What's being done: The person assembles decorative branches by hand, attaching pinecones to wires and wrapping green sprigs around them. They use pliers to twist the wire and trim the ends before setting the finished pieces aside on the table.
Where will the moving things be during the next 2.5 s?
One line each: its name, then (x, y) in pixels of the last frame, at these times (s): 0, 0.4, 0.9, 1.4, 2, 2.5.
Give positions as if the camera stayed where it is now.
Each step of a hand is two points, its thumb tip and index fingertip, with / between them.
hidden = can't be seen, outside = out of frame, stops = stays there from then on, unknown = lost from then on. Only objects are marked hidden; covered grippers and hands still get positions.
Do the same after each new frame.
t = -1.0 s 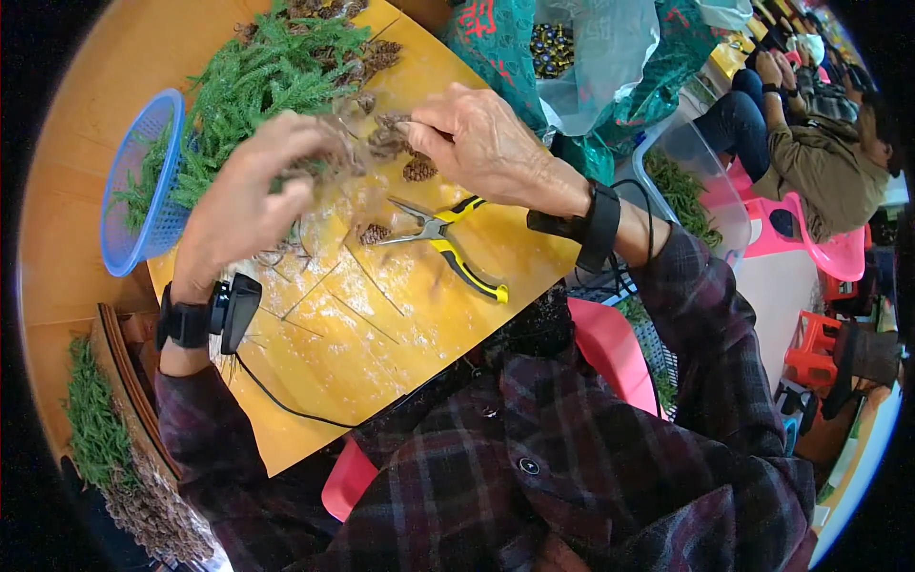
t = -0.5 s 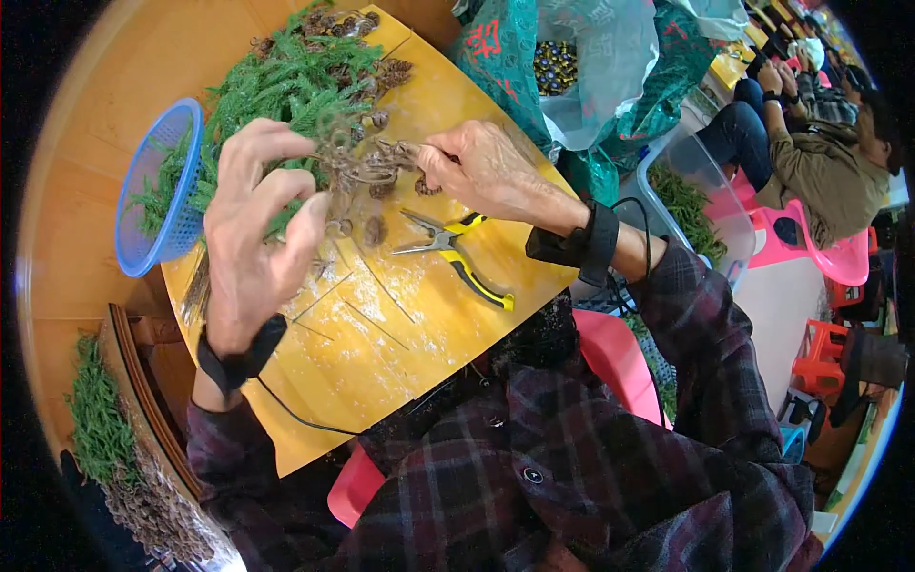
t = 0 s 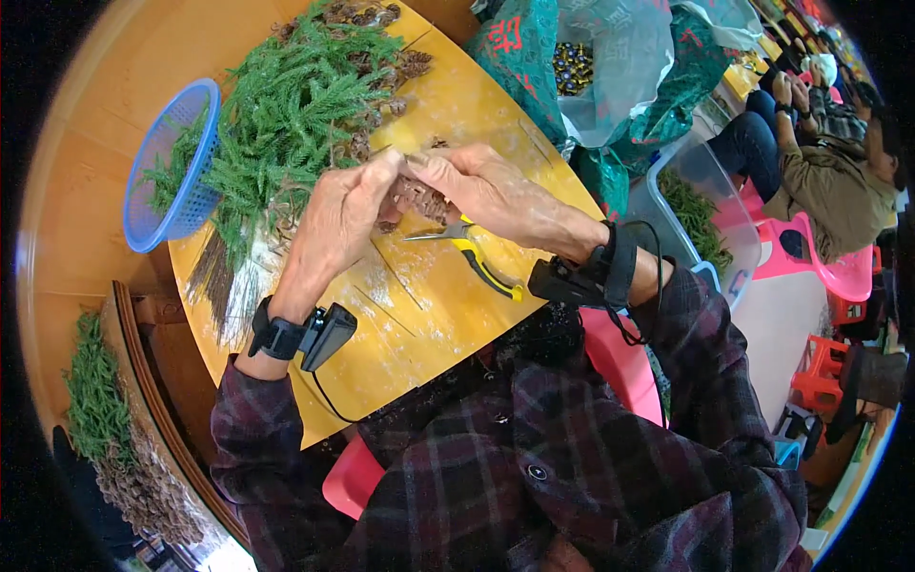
pinecone with twine: (422, 199) (416, 217) (425, 248) (421, 254) (440, 252) (438, 247)
left hand: (390, 161)/(384, 203) (389, 172)/(402, 179) (408, 186)/(433, 187) (389, 188)/(403, 205) (375, 183)/(398, 186) (374, 183)/(391, 186)
right hand: (413, 164)/(409, 202) (423, 171)/(394, 194) (406, 217)/(397, 241) (413, 228)/(426, 261) (425, 226)/(429, 263) (428, 232)/(436, 229)

